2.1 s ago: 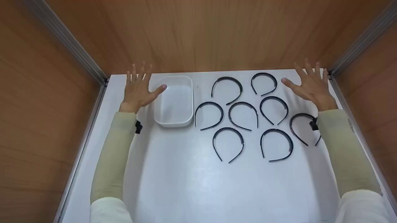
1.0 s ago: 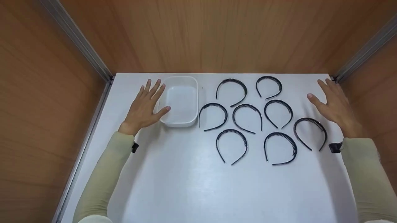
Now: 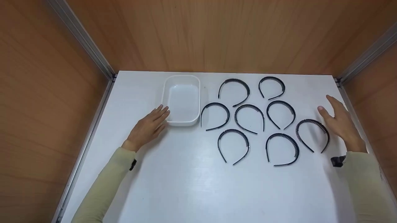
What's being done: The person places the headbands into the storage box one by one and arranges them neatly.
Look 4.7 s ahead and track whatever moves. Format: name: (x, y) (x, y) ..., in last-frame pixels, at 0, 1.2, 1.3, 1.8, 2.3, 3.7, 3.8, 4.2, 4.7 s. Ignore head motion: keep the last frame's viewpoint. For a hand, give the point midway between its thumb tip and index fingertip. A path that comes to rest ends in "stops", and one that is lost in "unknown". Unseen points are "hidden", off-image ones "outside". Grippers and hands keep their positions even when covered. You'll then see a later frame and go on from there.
black toothed headband: (311, 121) (311, 121) (311, 121) (310, 121) (310, 121) (300, 104) (296, 102) (278, 99) (250, 93)
left hand: (164, 118) (165, 122) (165, 122) (165, 121) (165, 121) (163, 114) (163, 112) stops
right hand: (322, 101) (322, 117) (322, 118) (322, 126) (322, 129) (313, 113) (308, 111) (290, 107) (263, 102)

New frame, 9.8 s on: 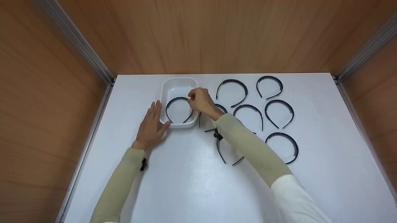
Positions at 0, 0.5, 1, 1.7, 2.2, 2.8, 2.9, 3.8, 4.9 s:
black toothed headband: (282, 134) (282, 134) (282, 134) (282, 134) (282, 134) (282, 134) (282, 134) (276, 134) (272, 130)
right hand: (185, 99) (195, 98) (211, 106) (248, 115) (271, 126) (288, 137) (289, 139) (291, 149) (288, 139)

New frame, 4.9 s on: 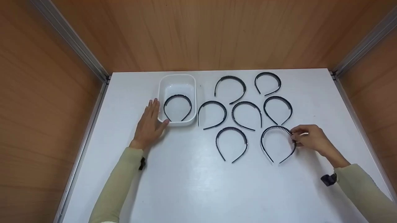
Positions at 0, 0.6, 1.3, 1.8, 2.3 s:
black toothed headband: (277, 127) (259, 115) (243, 102) (237, 95) (230, 93)
right hand: (288, 135) (272, 124) (253, 110) (249, 104) (243, 99)

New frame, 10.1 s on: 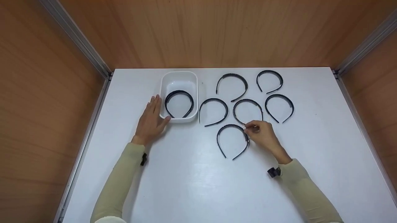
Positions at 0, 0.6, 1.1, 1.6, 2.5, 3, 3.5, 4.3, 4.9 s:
black toothed headband: (233, 126) (233, 126) (232, 126) (232, 124) (215, 105) (207, 97) (200, 89) (186, 83) (178, 85)
right hand: (242, 129) (243, 135) (242, 135) (242, 132) (228, 112) (219, 105) (211, 97) (196, 89) (187, 88)

